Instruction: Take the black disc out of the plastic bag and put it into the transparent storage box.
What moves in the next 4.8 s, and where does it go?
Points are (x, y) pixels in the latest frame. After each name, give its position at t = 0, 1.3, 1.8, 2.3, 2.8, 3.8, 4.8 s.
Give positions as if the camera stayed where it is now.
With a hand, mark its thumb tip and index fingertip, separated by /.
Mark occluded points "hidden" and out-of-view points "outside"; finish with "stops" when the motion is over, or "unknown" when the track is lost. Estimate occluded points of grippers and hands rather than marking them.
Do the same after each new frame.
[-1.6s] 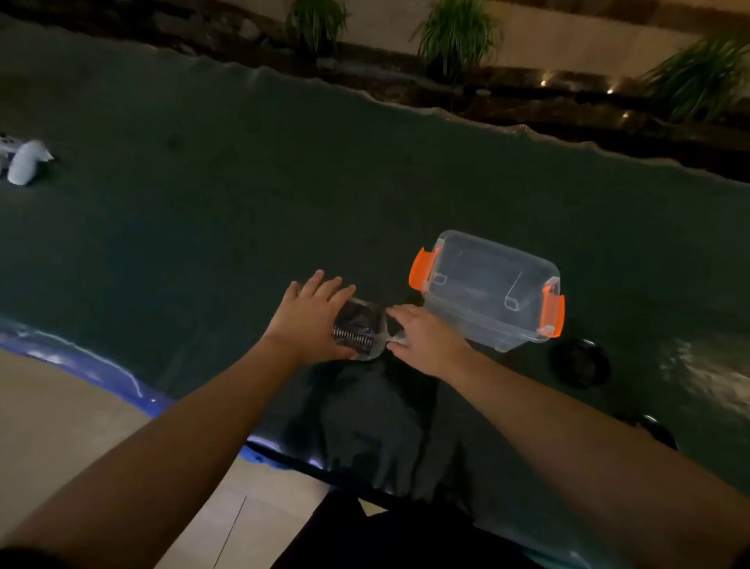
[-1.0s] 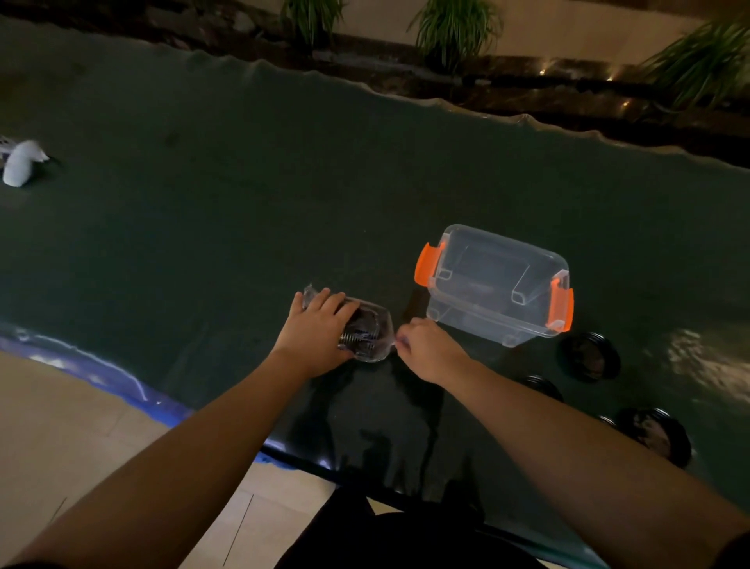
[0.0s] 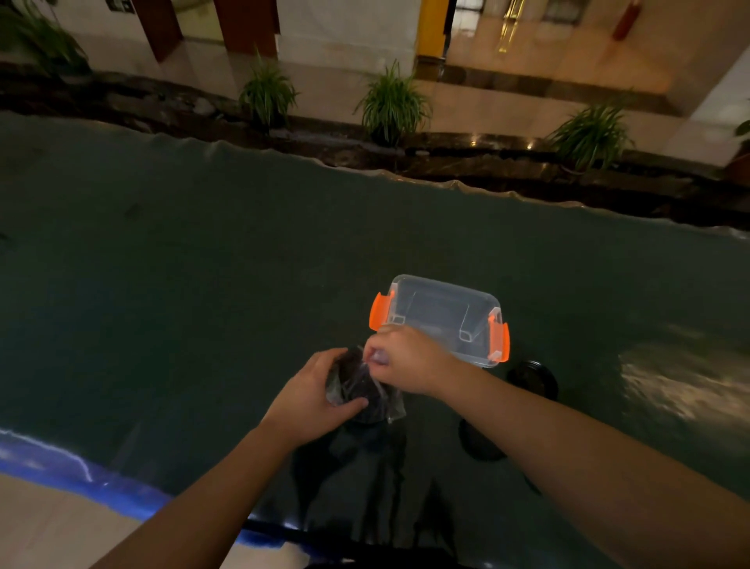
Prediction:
clear plastic bag: (366, 387) (367, 382) (373, 381) (363, 378) (355, 382) (420, 395) (388, 448)
stack of black discs: (360, 385) (365, 382) (365, 382) (365, 382) (350, 391) (393, 390) (374, 437)
stack of black discs: (363, 407) (365, 407) (365, 407) (365, 407) hidden hidden (346, 423)
left hand: (362, 405)/(348, 353) (350, 358)/(353, 358) (330, 362)/(333, 365) (338, 367)/(336, 360) (352, 441)/(324, 368) (381, 432)/(387, 367) (345, 446)/(365, 388)
right hand: (371, 362)/(366, 362) (382, 367)/(374, 355) (420, 346)/(415, 332) (357, 366)/(368, 343) (347, 376)/(353, 375) (444, 415)/(405, 388) (400, 460)/(386, 419)

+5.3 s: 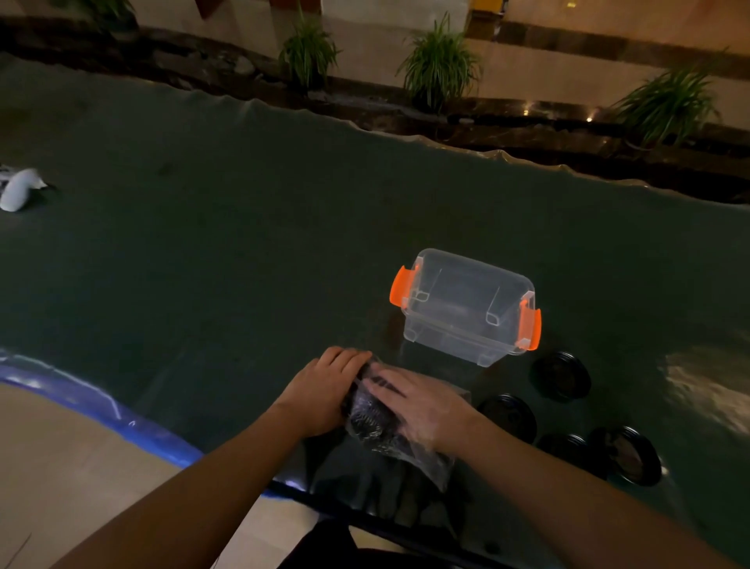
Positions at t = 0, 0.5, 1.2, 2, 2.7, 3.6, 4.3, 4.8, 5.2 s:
clear plastic bag: (401, 422) (400, 424) (409, 422) (407, 410) (410, 398) stops
stack of black discs: (381, 413) (382, 416) (393, 407) (442, 438) (490, 319) (433, 301) stops
stack of black discs: (352, 395) (352, 398) (360, 387) (363, 371) stops
left hand: (357, 412)/(366, 352) (354, 420)/(373, 364) (371, 415)/(377, 357) (369, 403)/(374, 347) (374, 393)/(373, 351) (370, 398)/(374, 348) (372, 399)/(377, 346) (369, 397)/(370, 339) (373, 399)/(365, 329)
right hand: (389, 420)/(371, 380) (392, 414)/(371, 378) (405, 416)/(379, 378) (461, 431)/(418, 395) (507, 342)/(480, 286) (453, 305)/(420, 285) (459, 310)/(431, 284) (473, 310)/(455, 276) (490, 413)/(487, 401)

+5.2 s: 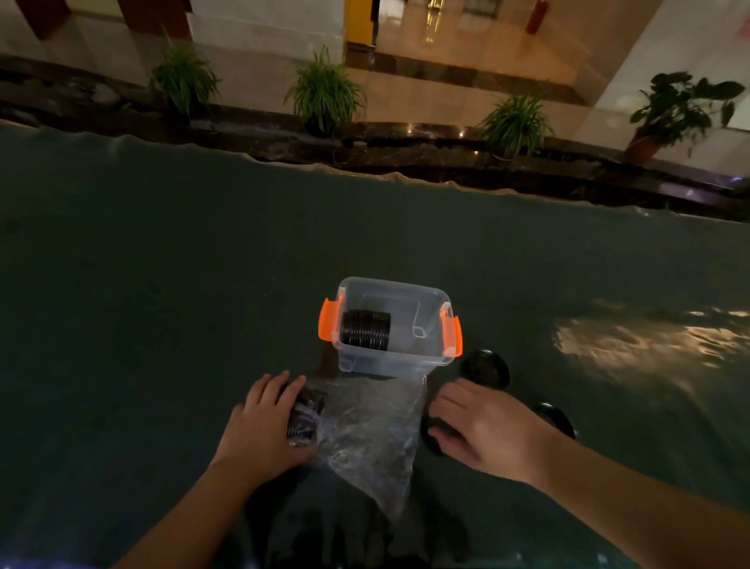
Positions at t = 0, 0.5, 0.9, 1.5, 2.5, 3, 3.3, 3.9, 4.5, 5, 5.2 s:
clear plastic bag: (363, 434) (355, 439) (357, 449) (334, 429) (338, 425) (329, 427) (323, 422) (290, 411) (308, 391) stops
stack of black discs: (301, 417) (293, 421) (286, 429) (282, 429) (294, 436) (292, 439) (299, 439) (348, 418) (423, 319) (415, 328) (409, 335)
left hand: (321, 446)/(299, 373) (302, 475)/(271, 377) (283, 470)/(256, 398) (243, 454)/(241, 437) (261, 441)/(251, 423) (246, 407)/(244, 415) (234, 401)/(233, 406) (207, 411)/(206, 400) (269, 386)/(240, 355) (348, 364)/(333, 331) (358, 362)/(341, 326)
right hand: (436, 432)/(431, 420) (397, 468)/(367, 435) (341, 439)/(312, 408) (291, 442)/(273, 403) (310, 453)/(274, 405) (306, 465)/(267, 410) (316, 444)/(279, 416) (363, 423)/(321, 387) (440, 325)/(408, 294) (437, 333)/(395, 315) (436, 339)/(393, 317)

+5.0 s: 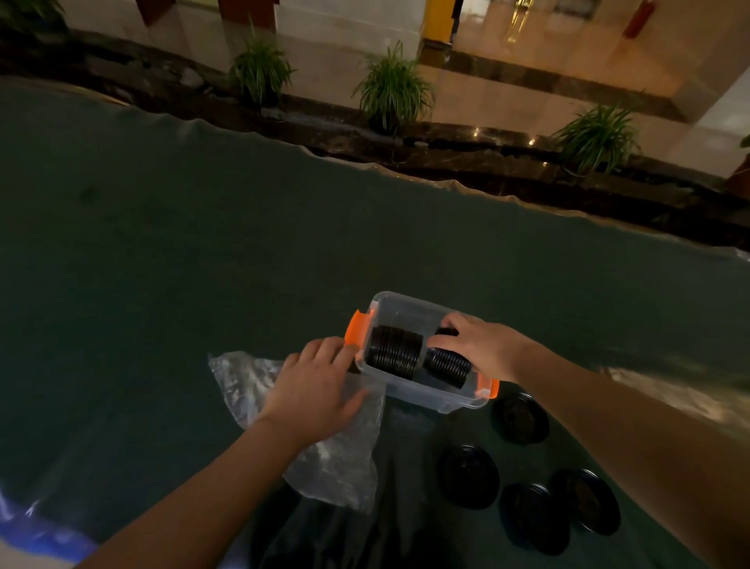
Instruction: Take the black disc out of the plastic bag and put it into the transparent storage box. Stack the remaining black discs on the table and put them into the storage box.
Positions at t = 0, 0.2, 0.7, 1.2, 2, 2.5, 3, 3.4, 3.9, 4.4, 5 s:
stack of black discs: (449, 358) (440, 363) (426, 361) (428, 360) (437, 363) stops
black disc: (469, 476) (469, 476) (469, 476) (469, 476) (469, 476) (469, 476) (480, 480) (491, 474) (536, 433) (540, 415) (536, 418)
black disc: (536, 517) (536, 517) (536, 517) (536, 517) (536, 517) (536, 517) (543, 525) (547, 516) (609, 491) (594, 498) (593, 451)
black disc: (586, 501) (586, 501) (586, 501) (586, 501) (586, 501) (586, 501) (586, 501) (586, 501) (586, 501) (582, 498) (581, 453)
left hand: (368, 391)/(357, 351) (378, 389)/(367, 346) (380, 389)/(372, 346) (381, 395)/(375, 348) (394, 395)/(393, 341) (469, 476)/(477, 416) (487, 524)/(489, 444) (502, 512)/(496, 438) (542, 470)/(537, 404) (547, 446)/(545, 385) (538, 463)/(521, 377)
right hand: (472, 368)/(428, 341) (470, 374)/(426, 342) (441, 361)/(417, 339) (447, 362)/(419, 328) (468, 366)/(461, 315) (552, 480)/(571, 430) (537, 564)/(535, 477) (542, 551)/(539, 467) (586, 514)/(610, 458) (573, 524)/(601, 464) (575, 474)/(592, 418)

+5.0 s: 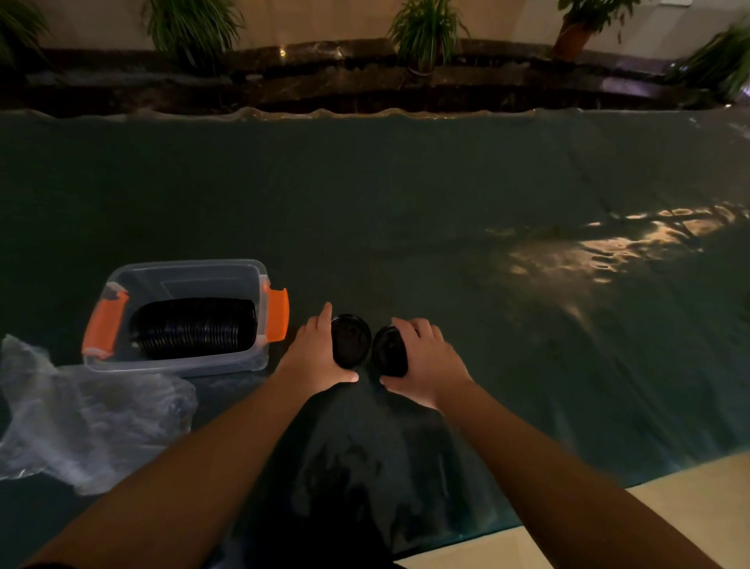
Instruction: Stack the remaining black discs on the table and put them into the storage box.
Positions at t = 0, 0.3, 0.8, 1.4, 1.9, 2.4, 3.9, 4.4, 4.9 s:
black disc: (348, 343) (336, 349) (337, 345) (371, 338) (355, 311) (275, 274) (241, 321) (225, 322) (231, 325)
black disc: (348, 339) (335, 345) (335, 342) (370, 336) (355, 310) (270, 274) (239, 321) (223, 322) (231, 325)
black disc: (396, 351) (353, 330) (337, 337) (371, 332) (358, 307) (275, 273) (245, 321) (227, 322) (237, 325)
black disc: (396, 354) (354, 334) (338, 340) (372, 335) (359, 308) (281, 272) (247, 321) (230, 322) (237, 324)
left hand: (356, 381)/(328, 303) (343, 385)/(313, 311) (327, 382)/(316, 318) (353, 372)/(342, 316) (306, 339)/(301, 302) (241, 343)/(240, 295) (239, 345)/(238, 297) (233, 341)/(240, 294) (194, 330)/(190, 281)
right hand: (381, 379)/(393, 319) (345, 361)/(351, 300) (329, 377)/(335, 319) (356, 361)/(365, 331) (345, 331)/(358, 310) (257, 296)/(271, 280) (228, 327)/(242, 314) (211, 340)/(230, 292) (166, 335)/(179, 262)

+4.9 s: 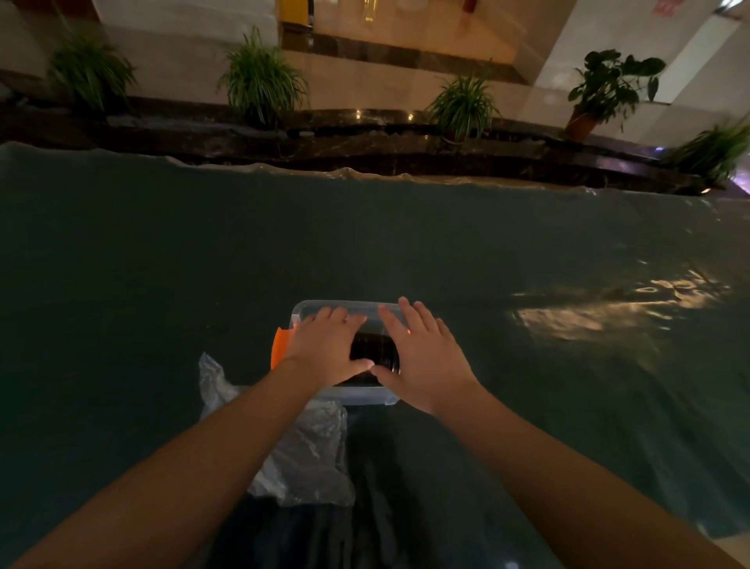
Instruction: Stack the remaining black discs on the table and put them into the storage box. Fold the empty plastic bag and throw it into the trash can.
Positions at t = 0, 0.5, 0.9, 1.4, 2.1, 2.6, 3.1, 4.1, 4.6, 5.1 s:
clear plastic bag: (284, 440) (284, 440) (262, 445) (265, 503) (282, 535) (275, 515) (288, 518) (235, 463) (135, 397) (98, 417)
left hand: (375, 361)/(363, 318) (202, 414)/(188, 391) (202, 454)/(194, 443) (154, 559)/(146, 536) (257, 535)/(253, 477) outside/(248, 460) (257, 502)/(243, 441) (175, 418)/(155, 429) (4, 435)/(10, 348) outside
right hand: (372, 363)/(383, 303) (309, 423)/(320, 401) (322, 439)/(314, 416) (355, 433)/(346, 421) (265, 504)/(278, 445) (274, 504)/(298, 449) (350, 482)/(373, 436) (302, 486)/(306, 478) (274, 384)/(255, 338) (212, 253)/(203, 297)

